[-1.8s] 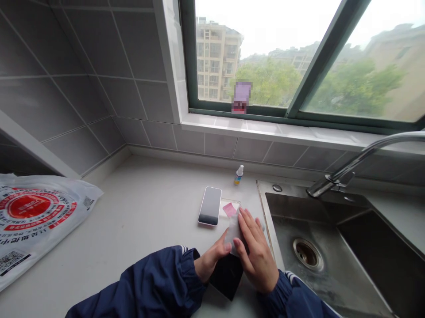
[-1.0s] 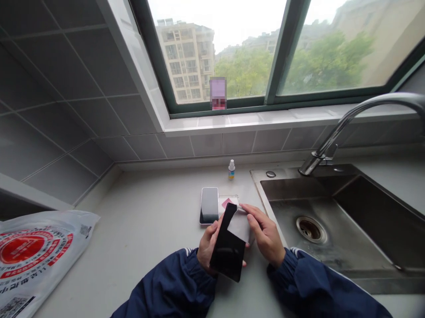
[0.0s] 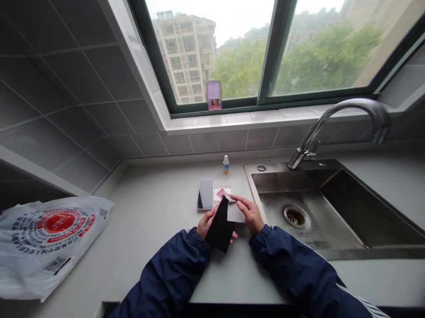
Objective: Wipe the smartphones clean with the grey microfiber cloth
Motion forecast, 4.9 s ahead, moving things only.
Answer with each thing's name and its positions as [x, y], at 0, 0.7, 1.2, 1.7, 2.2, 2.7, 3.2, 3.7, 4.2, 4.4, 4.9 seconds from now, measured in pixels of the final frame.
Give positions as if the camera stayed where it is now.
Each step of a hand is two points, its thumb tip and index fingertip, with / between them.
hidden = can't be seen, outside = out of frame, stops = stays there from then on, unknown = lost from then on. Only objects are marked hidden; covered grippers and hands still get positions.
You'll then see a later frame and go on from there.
white OPPO smartphone: [223, 224] [223, 225] [224, 229] [223, 225] [220, 220] [222, 220] [221, 213] [224, 211] [228, 217] [227, 215] [226, 213]
grey microfiber cloth: [236, 211] [238, 214] [235, 212] [234, 209] [235, 210] [239, 210] [240, 209] [237, 205] [244, 201] [246, 196] [228, 200]
left hand: [215, 208]/[230, 203] [216, 209]/[227, 203] [219, 210]/[236, 210] [213, 205]/[231, 204] [215, 206]/[230, 211] [215, 205]/[238, 212] [213, 206]/[236, 219] [218, 212]/[234, 213] [217, 208]/[239, 212] [217, 207]/[237, 211] [216, 207]/[231, 205]
right hand: [237, 201]/[230, 196] [241, 204]/[234, 198] [237, 202]/[230, 197] [235, 201]/[230, 196] [235, 199]/[233, 196] [236, 197]/[232, 196] [238, 197]/[235, 194] [235, 197]/[233, 192] [245, 191]/[244, 189] [251, 190]/[249, 186] [231, 214]/[222, 202]

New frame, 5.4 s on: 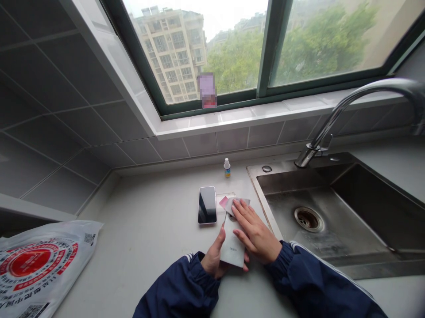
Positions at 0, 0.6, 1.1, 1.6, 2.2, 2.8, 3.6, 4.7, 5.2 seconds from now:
white OPPO smartphone: [235, 234] [226, 229] [234, 238] [225, 230] [231, 234] [229, 237] [216, 229] [221, 228] [217, 225]
grey microfiber cloth: [238, 209] [229, 228] [237, 213] [225, 237] [230, 226] [234, 213] [220, 243] [225, 240] [221, 237]
left hand: [222, 225]/[248, 238] [213, 221]/[235, 216] [217, 223]/[247, 232] [205, 220]/[228, 215] [210, 226]/[231, 219] [211, 225]/[228, 213] [197, 220]/[218, 208] [206, 223]/[219, 209] [201, 221]/[216, 208]
right hand: [237, 229]/[232, 207] [228, 254]/[218, 227] [234, 231]/[227, 211] [227, 271]/[214, 245] [226, 259]/[215, 232] [235, 233]/[229, 211] [227, 277]/[212, 253] [227, 257]/[214, 255] [228, 253]/[218, 248]

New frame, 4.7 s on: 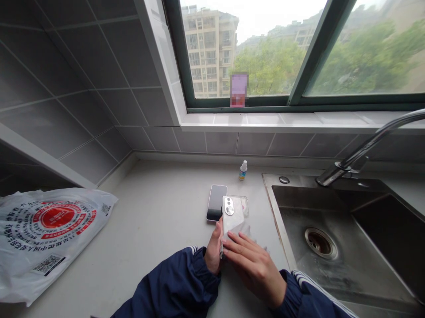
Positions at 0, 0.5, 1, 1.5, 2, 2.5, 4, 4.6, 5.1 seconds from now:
white OPPO smartphone: [232, 229] [229, 224] [234, 227] [232, 225] [233, 226] [242, 239] [244, 245] [244, 245] [246, 253]
grey microfiber cloth: [235, 241] [232, 237] [237, 240] [237, 238] [236, 233] [250, 216] [258, 220] [265, 224] [258, 225]
left hand: [220, 220]/[232, 209] [214, 217]/[229, 208] [220, 220]/[233, 210] [216, 217]/[231, 208] [217, 217]/[231, 209] [233, 235]/[241, 217] [229, 236]/[248, 226] [226, 233]/[246, 225] [234, 240]/[255, 233]
right hand: [235, 259]/[223, 253] [237, 255]/[227, 248] [235, 258]/[225, 250] [236, 256]/[225, 248] [236, 253]/[229, 229] [244, 239]/[252, 212] [268, 229]/[262, 215] [273, 225]/[267, 215] [267, 228]/[259, 214]

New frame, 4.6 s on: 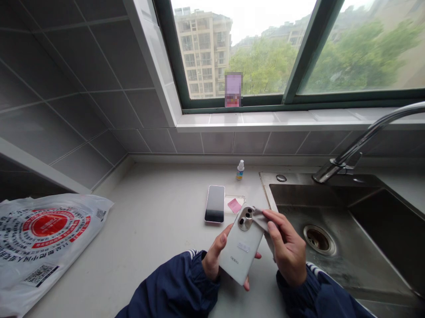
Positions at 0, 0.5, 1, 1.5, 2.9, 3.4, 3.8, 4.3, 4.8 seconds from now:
white OPPO smartphone: [242, 246] [245, 254] [245, 250] [246, 256] [243, 249] [244, 244] [246, 244] [237, 239] [238, 241]
grey microfiber cloth: [262, 223] [256, 224] [263, 227] [261, 225] [258, 219] [266, 232] [271, 240] [267, 242] [266, 229]
left hand: [224, 234]/[244, 225] [232, 241]/[253, 233] [227, 236]/[250, 228] [229, 237]/[255, 233] [226, 235]/[249, 227] [231, 235]/[245, 222] [230, 230]/[249, 227] [231, 232]/[253, 245] [229, 228]/[246, 225]
right hand: [271, 224]/[264, 214] [264, 228]/[257, 214] [273, 225]/[265, 217] [270, 225]/[260, 216] [262, 224]/[259, 210] [261, 218]/[257, 211] [266, 216]/[260, 214] stops

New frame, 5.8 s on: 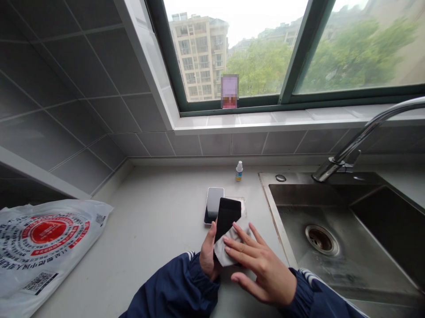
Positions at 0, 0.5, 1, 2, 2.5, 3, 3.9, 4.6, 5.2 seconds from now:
white OPPO smartphone: [227, 231] [241, 253] [238, 244] [235, 239] [233, 237] [239, 246] [238, 245] [240, 250] [236, 242]
grey microfiber cloth: [230, 246] [242, 224] [240, 225] [239, 223] [232, 230] [235, 233] [241, 222] [248, 218] [233, 241]
left hand: [214, 222]/[239, 219] [236, 242]/[242, 219] [227, 232]/[239, 220] [222, 228]/[239, 218] [219, 228]/[240, 221] [228, 238]/[240, 226] [223, 231]/[240, 219] [229, 239]/[244, 222] [222, 229]/[241, 227]
right hand: [235, 274]/[224, 247] [240, 249]/[239, 219] [241, 247]/[238, 221] [241, 246]/[237, 220] [239, 254]/[231, 228] [235, 259]/[231, 229] [241, 246]/[239, 219] [247, 237]/[247, 212] [232, 270]/[224, 237]

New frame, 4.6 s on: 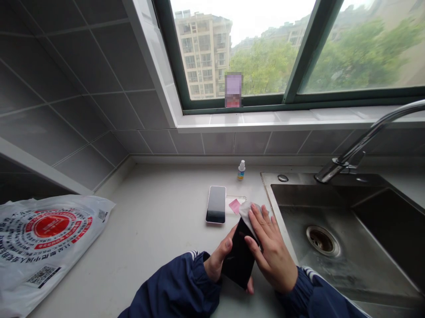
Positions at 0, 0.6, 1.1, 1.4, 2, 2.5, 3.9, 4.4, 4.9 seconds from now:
white OPPO smartphone: [242, 249] [239, 241] [232, 235] [227, 231] [240, 248] [238, 241] [241, 248] [242, 249] [228, 231]
grey microfiber cloth: [251, 217] [236, 239] [230, 254] [230, 249] [246, 219] [233, 244] [243, 224] [252, 218] [235, 230]
left hand: [232, 237]/[246, 221] [225, 227]/[244, 226] [215, 220]/[229, 214] [208, 218]/[228, 209] [232, 237]/[245, 216] [219, 229]/[237, 220] [222, 231]/[241, 219] [226, 233]/[242, 219] [211, 219]/[225, 207]
right hand: [250, 236]/[250, 211] [235, 269]/[227, 236] [236, 279]/[222, 258] [240, 268]/[227, 255] [242, 244]/[245, 216] [233, 275]/[223, 242] [241, 246]/[240, 219] [251, 236]/[252, 211] [243, 252]/[235, 229]

